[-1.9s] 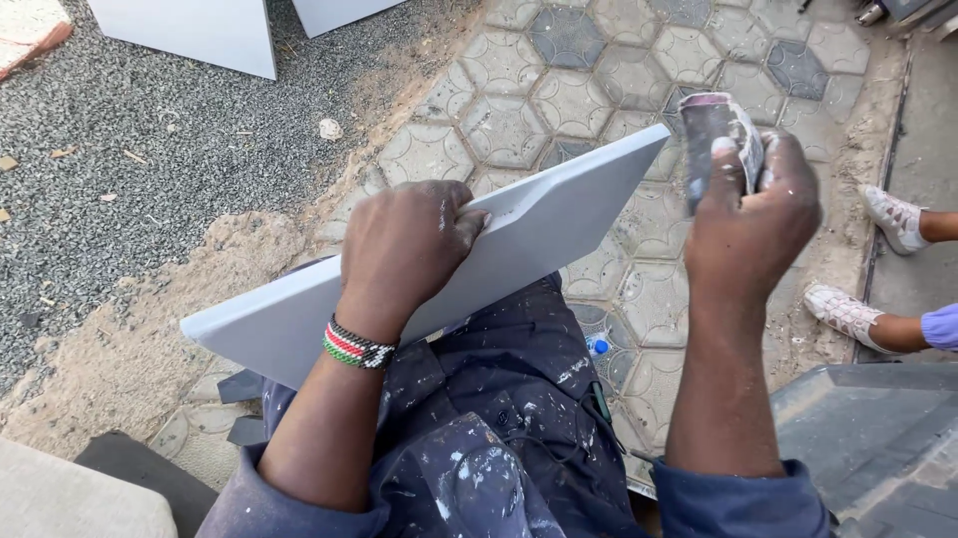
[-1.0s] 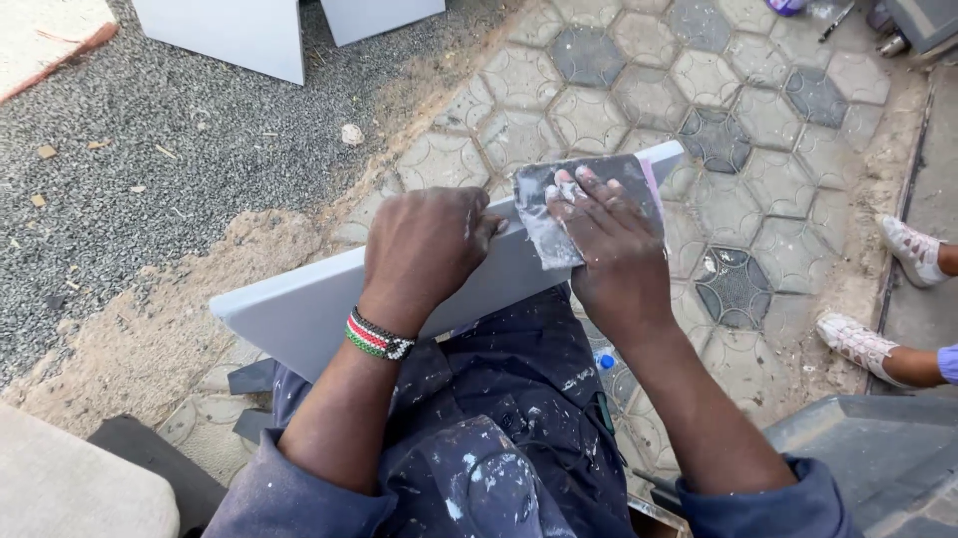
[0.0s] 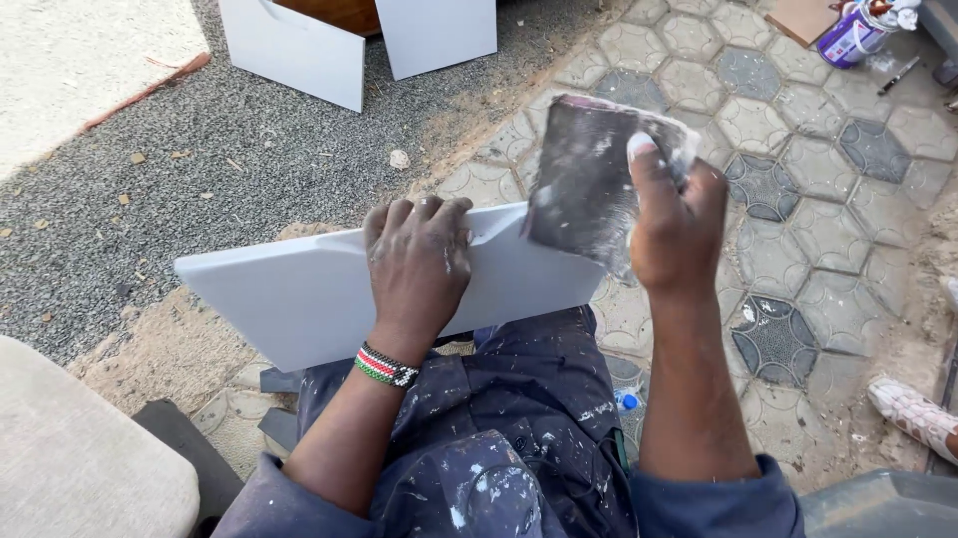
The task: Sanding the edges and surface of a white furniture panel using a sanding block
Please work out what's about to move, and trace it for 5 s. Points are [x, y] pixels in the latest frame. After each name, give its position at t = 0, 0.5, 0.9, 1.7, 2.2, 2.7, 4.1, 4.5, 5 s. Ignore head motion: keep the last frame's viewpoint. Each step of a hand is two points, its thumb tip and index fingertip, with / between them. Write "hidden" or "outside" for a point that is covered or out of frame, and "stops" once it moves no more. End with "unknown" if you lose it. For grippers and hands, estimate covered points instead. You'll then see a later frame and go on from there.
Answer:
white furniture panel with handle groove: [419, 284] [428, 280] [428, 285] [429, 278] [429, 269] [432, 271] [419, 262] [418, 260] [414, 269]
folded dark sandpaper: [602, 182] [522, 207] [531, 206] [474, 166] [461, 203] [497, 209] [448, 222] [441, 219] [441, 217]
left hand: [464, 236]/[464, 204] [481, 184]/[479, 190] [498, 217]/[519, 156] [443, 215]/[472, 120] [469, 223]/[450, 167] [497, 222]/[492, 210] [509, 190]/[517, 171] [510, 190]/[511, 177] [509, 188]/[512, 185]
right hand: [645, 146]/[636, 186] [553, 151]/[566, 212] [549, 162]/[563, 209] [558, 150]/[529, 198] [549, 153]/[530, 190] [524, 157]/[555, 207] [533, 135]/[520, 170] [533, 148]/[515, 167] [530, 156]/[524, 178]

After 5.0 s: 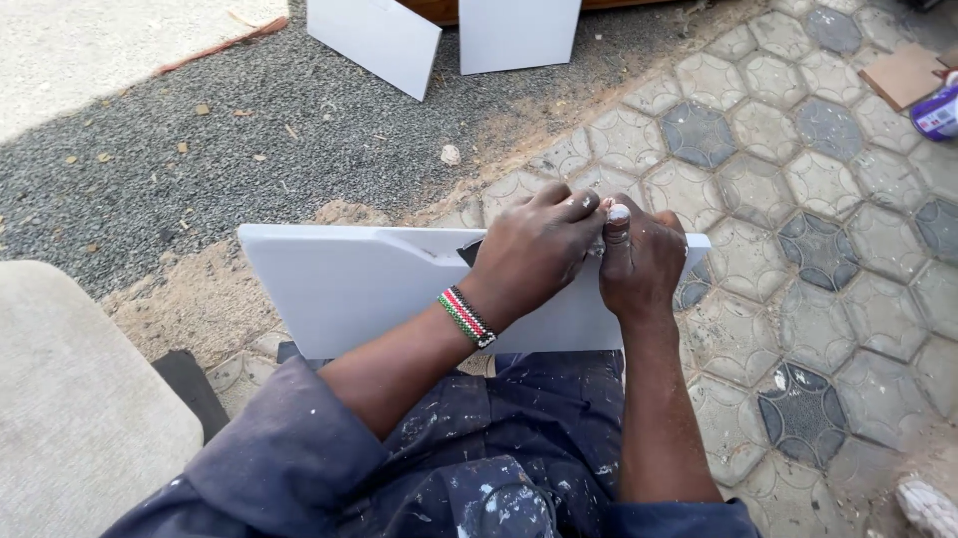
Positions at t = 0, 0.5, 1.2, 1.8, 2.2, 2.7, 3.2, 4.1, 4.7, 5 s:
white furniture panel with handle groove: [467, 293] [477, 292] [480, 287] [480, 286] [476, 281] [481, 294] [457, 303] [461, 308] stops
folded dark sandpaper: [506, 247] [517, 255] [503, 251] [547, 231] [567, 241] [574, 250] [644, 241] [611, 240] [616, 232] [589, 239]
left hand: [584, 231]/[588, 229] [561, 255]/[566, 244] [536, 251]/[537, 241] [573, 162]/[557, 166] [592, 191]/[580, 199] [536, 256]/[488, 232] [553, 256]/[482, 251] [514, 253]/[481, 241] [465, 247]/[471, 253] [466, 255]/[477, 241]
right hand: [617, 206]/[599, 221] [638, 212]/[608, 218] [629, 212]/[593, 214] [579, 230]/[592, 231] [566, 225]/[597, 242] [576, 247]/[618, 270] [643, 223]/[637, 216] [613, 249]/[579, 221] [598, 254]/[563, 269] [551, 264]/[538, 280]

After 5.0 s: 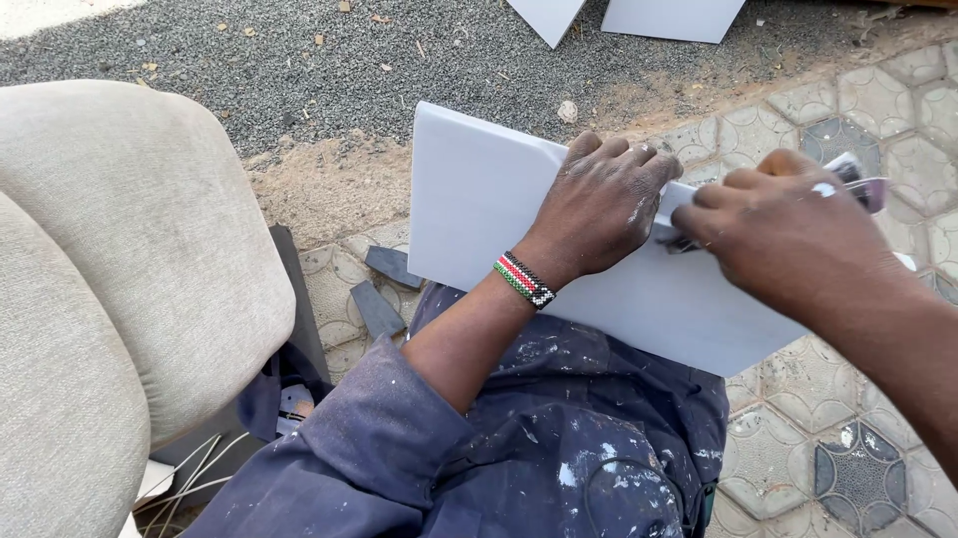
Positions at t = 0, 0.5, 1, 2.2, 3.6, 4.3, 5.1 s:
folded dark sandpaper: [793, 206] [808, 197] [828, 199] outside [844, 213] [841, 214] [868, 210]
left hand: [653, 190]/[668, 179] [658, 193]/[664, 188] [646, 212]/[668, 183] [680, 245]/[659, 192] [666, 213]/[659, 190] [656, 210]/[659, 169] [673, 250]/[664, 164]
right hand: [733, 224]/[712, 236] [753, 187]/[736, 221] [762, 217]/[738, 225] [905, 184]/[843, 197] [705, 227]/[700, 233] [714, 232]/[693, 233] [739, 216]/[718, 223]

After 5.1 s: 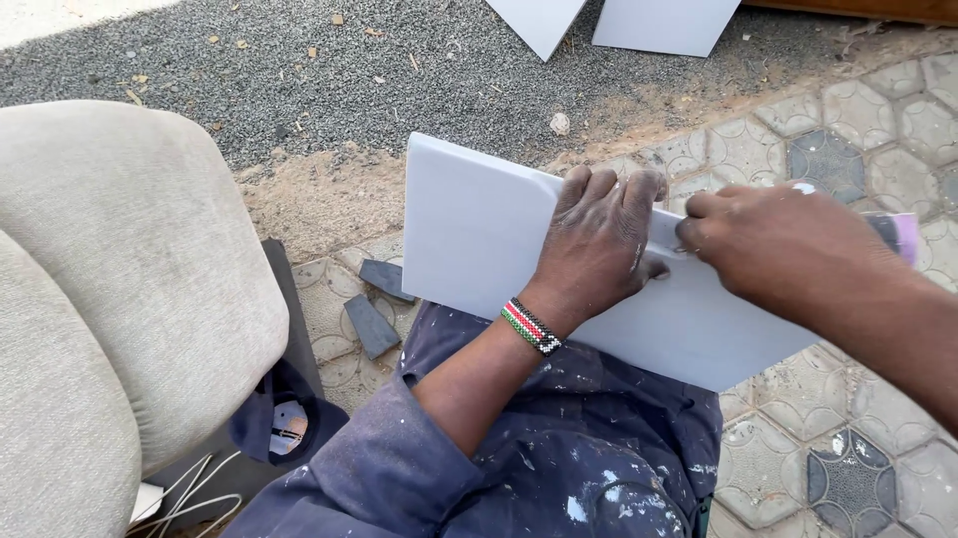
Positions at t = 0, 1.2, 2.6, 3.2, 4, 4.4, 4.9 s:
folded dark sandpaper: [853, 239] [816, 248] [829, 241] [810, 246] [808, 244] [818, 249] [848, 248]
left hand: [666, 274]/[655, 192] [639, 236]/[659, 186] [657, 246]/[659, 185] [646, 230]/[661, 183] [638, 236]/[653, 187] [652, 234]/[656, 181] [661, 265]/[660, 183]
right hand: [729, 243]/[708, 248] [715, 268]/[685, 260] [707, 245]/[691, 252] [692, 254]/[682, 259] [688, 240]/[676, 253] [686, 245]/[684, 254] [717, 240]/[711, 251]

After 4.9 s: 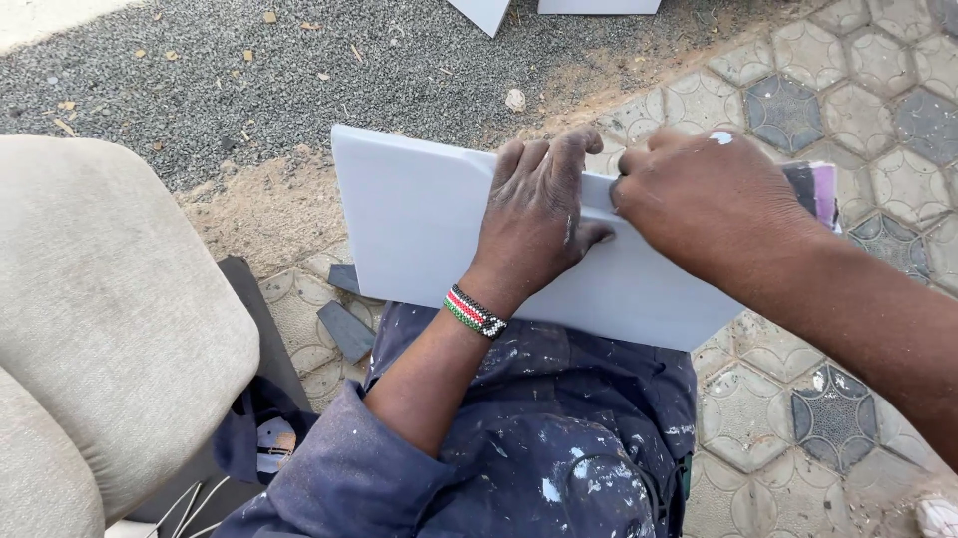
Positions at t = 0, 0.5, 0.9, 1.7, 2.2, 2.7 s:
white furniture panel with handle groove: [557, 245] [555, 245] [553, 246] [554, 249] [548, 246] [536, 247]
folded dark sandpaper: [786, 194] [742, 216] [763, 219] [804, 218] [804, 205] [826, 254]
left hand: [611, 234]/[596, 151] [572, 199]/[581, 182] [598, 230]/[588, 170] [598, 238]/[594, 159] [598, 235]/[590, 154] [606, 249]/[600, 183]
right hand: [662, 202]/[658, 214] [623, 217]/[623, 231] [633, 213]/[633, 221] [674, 207]/[667, 213] [672, 200]/[669, 211] [767, 205]/[793, 170]

